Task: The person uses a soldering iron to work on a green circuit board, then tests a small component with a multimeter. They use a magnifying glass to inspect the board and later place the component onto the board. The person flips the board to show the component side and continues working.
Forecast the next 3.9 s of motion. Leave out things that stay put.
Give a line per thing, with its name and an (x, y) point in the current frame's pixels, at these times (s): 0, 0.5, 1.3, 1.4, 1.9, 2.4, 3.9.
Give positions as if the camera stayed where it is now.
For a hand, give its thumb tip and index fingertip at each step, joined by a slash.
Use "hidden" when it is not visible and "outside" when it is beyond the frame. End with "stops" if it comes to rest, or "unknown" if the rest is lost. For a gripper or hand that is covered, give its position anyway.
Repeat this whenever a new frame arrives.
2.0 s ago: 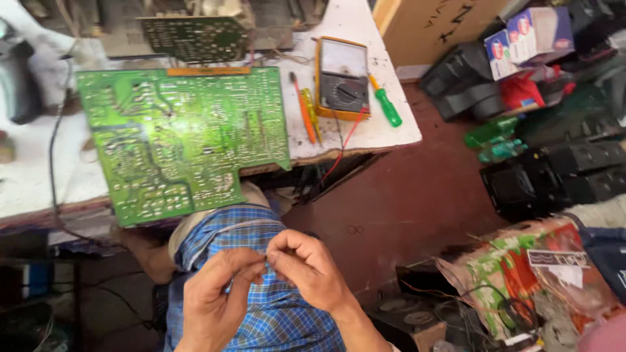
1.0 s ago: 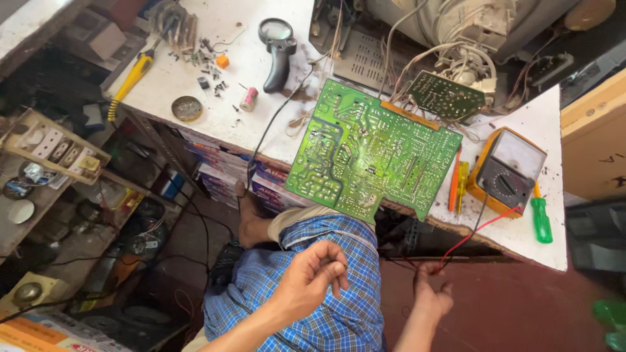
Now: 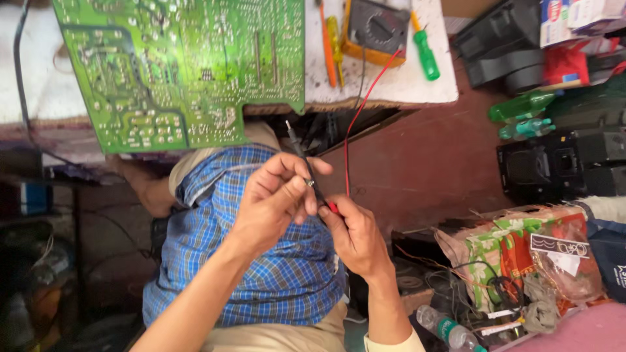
small black electronic component: (309, 182) (224, 196) (280, 180) (288, 185) (279, 181) stops
red multimeter probe: (334, 207) (498, 206) (345, 221) (343, 220) (349, 202) (323, 192) (290, 184)
black multimeter probe: (302, 161) (206, 163) (310, 202) (308, 201) (287, 184) (289, 177) (289, 183)
left hand: (303, 180)/(306, 178) (218, 191)/(218, 185) (274, 178)/(280, 178) (279, 181)/(284, 180) (274, 177)/(276, 177) (277, 171)/(281, 170) (278, 176)/(282, 175)
right hand: (325, 209)/(323, 204) (527, 190)/(509, 184) (322, 210)/(321, 204) (320, 210)/(318, 205) (331, 199)/(343, 176) (323, 198)/(323, 180) (295, 188)/(291, 174)

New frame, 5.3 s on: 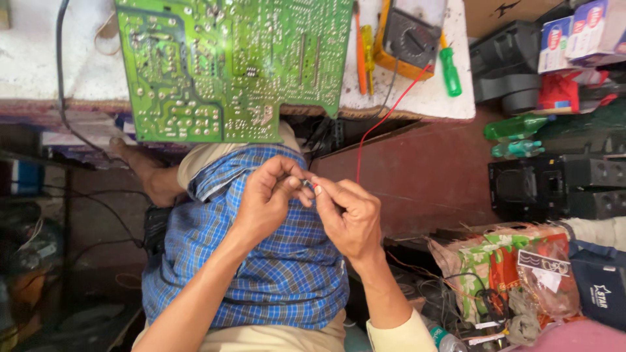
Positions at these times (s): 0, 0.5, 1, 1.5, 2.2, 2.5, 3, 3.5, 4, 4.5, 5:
red multimeter probe: (315, 187) (313, 188) (340, 204) (319, 192) (307, 186) (308, 181) stops
black multimeter probe: (307, 185) (303, 185) (328, 179) (349, 174) (340, 180) (348, 175) (309, 184) (304, 183) (302, 181) (299, 180) (309, 178)
right hand: (320, 189)/(317, 176) (314, 188)/(311, 176) (344, 195)/(332, 205) (324, 197)/(321, 191) (328, 180)/(336, 160) (345, 179)/(342, 164) (317, 188)/(315, 176) (312, 187)/(309, 172) (309, 187)/(307, 173) (305, 185)/(305, 171) (311, 187)/(308, 174)

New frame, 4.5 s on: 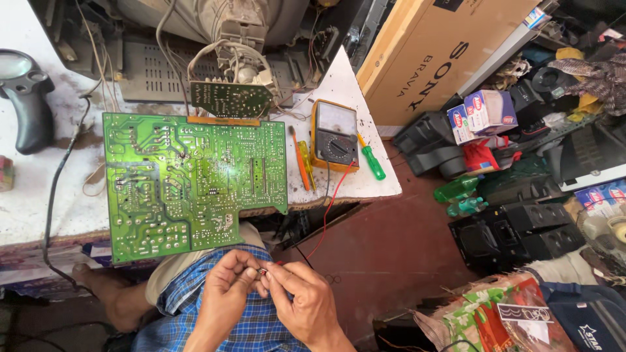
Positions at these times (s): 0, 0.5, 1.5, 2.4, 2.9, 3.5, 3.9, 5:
red multimeter probe: (276, 264) (275, 268) (274, 277) (300, 254) (296, 256) (279, 279) (278, 279) (274, 278)
black multimeter probe: (264, 273) (273, 269) (289, 263) (278, 275) (274, 275) stops
right hand: (270, 276)/(268, 264) (275, 277)/(271, 266) (292, 271)/(293, 262) (287, 276)/(286, 272) (282, 280)/(279, 263) (285, 284)/(280, 269) (281, 282)/(276, 265) (279, 284)/(273, 267)

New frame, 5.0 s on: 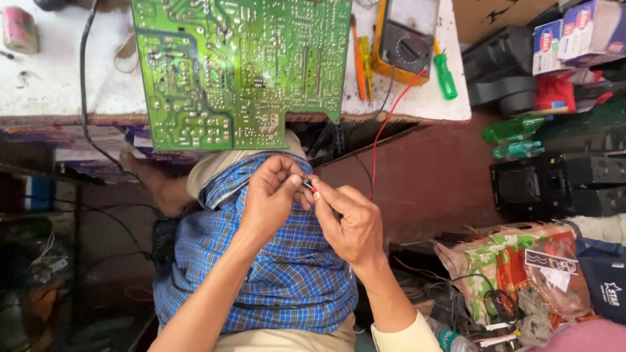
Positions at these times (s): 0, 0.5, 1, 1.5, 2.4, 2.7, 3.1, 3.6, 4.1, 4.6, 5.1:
small black electronic component: (305, 182) (301, 181) (301, 180) (302, 181) (238, 211) (223, 206) (215, 195) (222, 194) (228, 193) (234, 192) hidden
red multimeter probe: (315, 190) (311, 189) (316, 184) (328, 199) hidden hidden hidden hidden hidden hidden hidden
left hand: (299, 177)/(298, 174) (294, 175)/(294, 173) (296, 174)/(296, 172) (296, 175)/(297, 174) (233, 209)/(234, 209) (218, 205)/(220, 205) (210, 193)/(211, 193) (150, 138)/(150, 131) (180, 154)/(178, 148) (219, 195)/(215, 190) (138, 34)/(151, 40)
right hand: (320, 196)/(315, 178) (315, 195)/(311, 176) (325, 190)/(321, 178) (320, 201)/(317, 182) (242, 227)/(242, 208) (229, 212)/(229, 200) (221, 201)/(222, 187) (329, 134)/(334, 125) (248, 174)/(247, 163) (243, 187)/(239, 191) (344, 78)/(363, 61)

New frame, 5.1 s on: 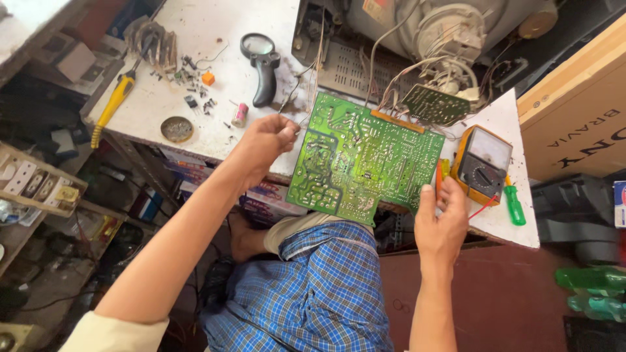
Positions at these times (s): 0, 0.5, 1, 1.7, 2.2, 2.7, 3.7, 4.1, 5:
large green and tan circuit board: (365, 160) (364, 159) (363, 163) (361, 162) (326, 177) (343, 173) stops
small black electronic component: hidden hidden hidden hidden hidden hidden (361, 290) (355, 279) (355, 260)
left hand: (295, 128)/(299, 132) (317, 110)/(318, 112) (311, 108)/(312, 108) (302, 94)/(308, 93) (366, 202)/(373, 195) (382, 238)/(390, 232) (345, 287)/(351, 270) (340, 278)/(344, 258) (343, 259)/(346, 249)
right hand: (428, 185)/(445, 177) (415, 169)/(417, 159) (419, 168)/(421, 158) (427, 177)/(417, 163) (444, 181)/(395, 160) (430, 237)/(425, 232) (374, 306)/(373, 294) (369, 295)/(365, 289) (364, 272)/(366, 260)

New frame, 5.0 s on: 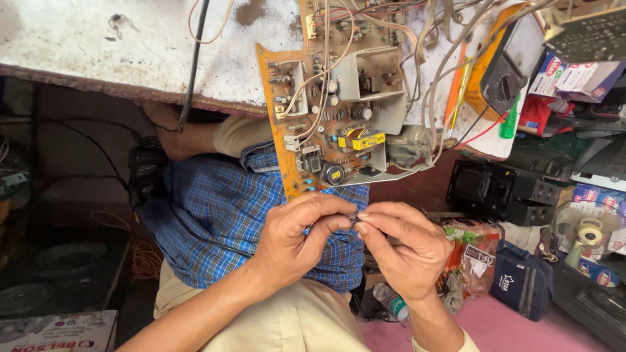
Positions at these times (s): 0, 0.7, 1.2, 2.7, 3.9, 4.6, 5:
large green and tan circuit board: (340, 96) (340, 96) (342, 83) (347, 81) (352, 79) stops
small black electronic component: (355, 217) (370, 218) (365, 159) (404, 203) (383, 157) stops
left hand: (341, 218)/(347, 209) (343, 230)/(338, 216) (291, 192)/(289, 196) (318, 203)/(311, 211) (331, 213)/(323, 215) stops
right hand: (361, 224)/(367, 215) (383, 223)/(388, 212) (377, 173)/(390, 165) (410, 208)/(417, 204) (384, 164)/(393, 155) stops

